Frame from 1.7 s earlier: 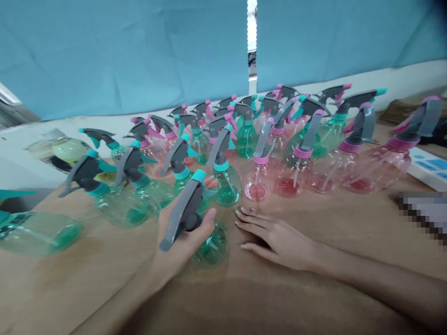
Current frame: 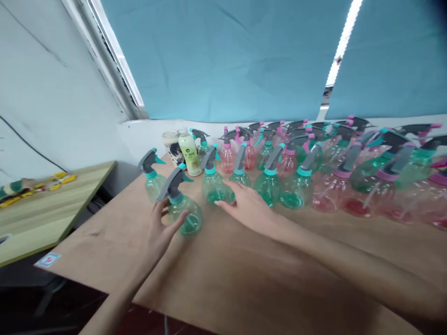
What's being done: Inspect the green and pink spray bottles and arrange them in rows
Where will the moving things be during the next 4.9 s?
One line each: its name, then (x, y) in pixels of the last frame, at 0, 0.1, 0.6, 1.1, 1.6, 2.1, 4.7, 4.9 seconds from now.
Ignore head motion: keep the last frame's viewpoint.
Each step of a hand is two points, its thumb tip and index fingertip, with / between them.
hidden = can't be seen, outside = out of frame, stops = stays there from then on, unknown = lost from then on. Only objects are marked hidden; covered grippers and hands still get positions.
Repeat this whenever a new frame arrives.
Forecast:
green spray bottle with grey trigger head: (183, 207) (182, 202) (183, 188) (182, 188) (182, 185) (181, 184) (207, 175) (207, 175)
green spray bottle with grey trigger head: (213, 181) (213, 181) (210, 181) (211, 182) (209, 188) (207, 205) (299, 214) (301, 214)
left hand: (187, 208)/(178, 198) (185, 203)/(177, 195) (185, 189)/(179, 186) (185, 186)/(179, 186) (184, 185)/(179, 182) (180, 188)/(172, 179) (307, 199)/(316, 189) (310, 199)/(316, 195)
right hand: (220, 201)/(221, 180) (215, 198)/(217, 174) (204, 189)/(215, 164) (204, 189)/(212, 171) (203, 198)/(213, 181) (198, 220)/(213, 198) (321, 256)/(303, 215) (321, 256)/(303, 216)

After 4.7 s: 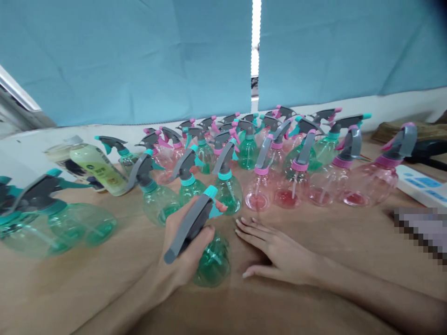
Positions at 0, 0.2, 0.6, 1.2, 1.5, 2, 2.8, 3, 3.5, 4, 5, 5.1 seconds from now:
left hand: (212, 226)/(225, 208) (212, 226)/(221, 218) (214, 222)/(222, 201) (217, 221)/(224, 199) (218, 222)/(225, 198) (217, 224)/(225, 201) (217, 222)/(224, 208) (216, 223)/(220, 216) (219, 222)/(225, 207) (219, 219)/(228, 203) (218, 219)/(222, 203) (218, 219)/(223, 205)
right hand: (247, 282)/(236, 230) (247, 281)/(236, 230) (248, 281)/(236, 230) (246, 274)/(236, 228) (246, 269)/(236, 229) stops

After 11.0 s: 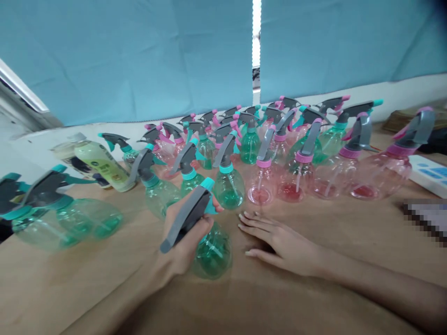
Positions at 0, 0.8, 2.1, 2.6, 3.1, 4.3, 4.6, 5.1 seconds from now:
green spray bottle with grey trigger head: hidden (212, 237) (135, 254) (121, 225) (125, 209) (125, 205) (126, 205) (121, 203)
green spray bottle with grey trigger head: (159, 192) (159, 192) (159, 192) (165, 198) (169, 196) (168, 204) (166, 210) (169, 233)
right hand: (249, 257)/(237, 225) (250, 258)/(237, 225) (228, 247)/(224, 229) (158, 217)/(165, 187) (145, 213)/(166, 180) (142, 222)/(166, 190) (138, 232)/(170, 201) (143, 267)/(170, 223)

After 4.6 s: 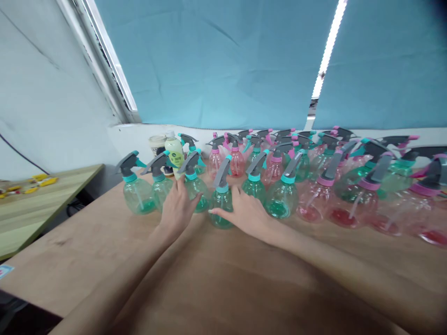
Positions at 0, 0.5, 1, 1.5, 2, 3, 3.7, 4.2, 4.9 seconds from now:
green spray bottle with grey trigger head: (222, 200) (227, 219) (277, 245) (304, 238) (286, 228) stops
left hand: (200, 192)/(186, 174) (212, 209)/(200, 188) (312, 236)/(302, 200) (333, 211)/(338, 197) (311, 203)/(314, 193) (303, 211)/(312, 197) (313, 209)/(316, 194) (309, 209)/(313, 194) (307, 208)/(317, 206)
right hand: (211, 209)/(230, 192) (220, 235)/(235, 209) (274, 288)/(267, 232) (305, 277)/(295, 216) (312, 280)/(293, 226) (315, 282)/(293, 229) (316, 274)/(293, 228) stops

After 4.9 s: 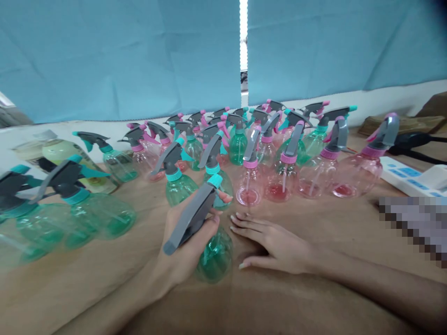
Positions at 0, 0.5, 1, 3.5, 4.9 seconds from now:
left hand: (219, 214)/(230, 207) (216, 219)/(224, 211) (218, 216)/(228, 193) (216, 214)/(224, 214) (214, 213)/(220, 208)

